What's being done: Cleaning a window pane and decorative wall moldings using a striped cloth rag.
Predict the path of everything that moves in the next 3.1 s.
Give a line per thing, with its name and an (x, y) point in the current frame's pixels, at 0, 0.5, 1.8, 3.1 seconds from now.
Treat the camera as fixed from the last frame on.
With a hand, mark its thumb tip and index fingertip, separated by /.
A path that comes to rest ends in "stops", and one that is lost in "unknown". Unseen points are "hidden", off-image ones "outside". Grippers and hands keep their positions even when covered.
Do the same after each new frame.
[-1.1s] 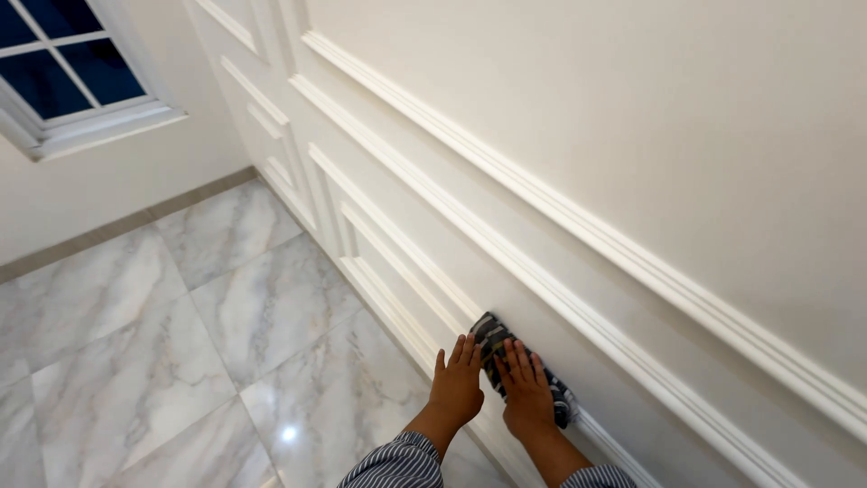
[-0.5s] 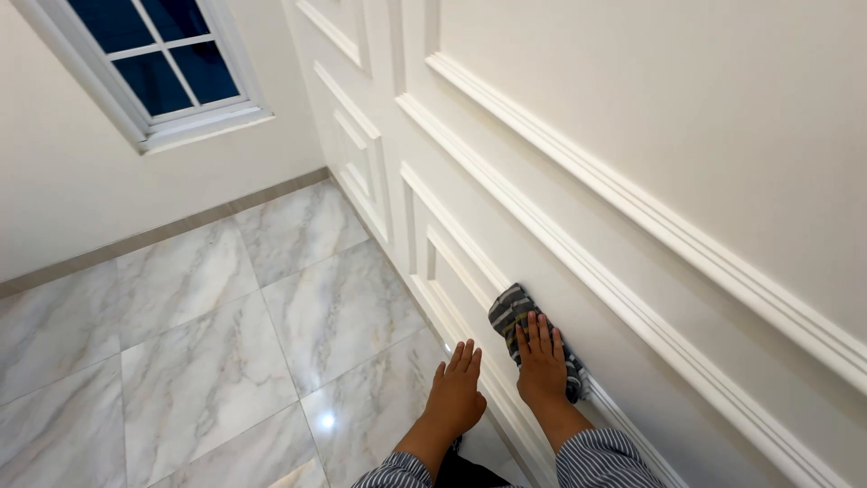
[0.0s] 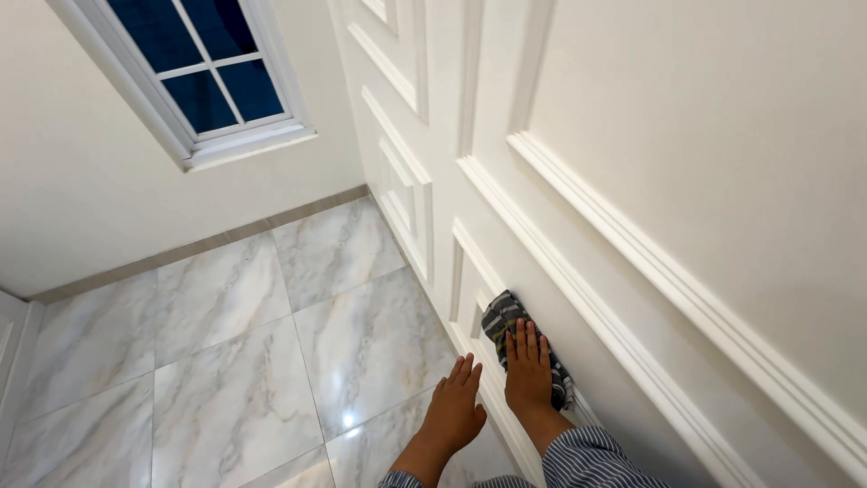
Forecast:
dark striped cloth rag: (524, 346) (513, 321) (469, 242) (424, 184)
left hand: (477, 409)/(476, 365) (484, 369)/(489, 332) (406, 269)/(414, 252) (406, 204)/(415, 196)
right hand: (514, 369)/(511, 331) (503, 337)/(502, 305) (477, 236)/(473, 231) (413, 167)/(413, 163)

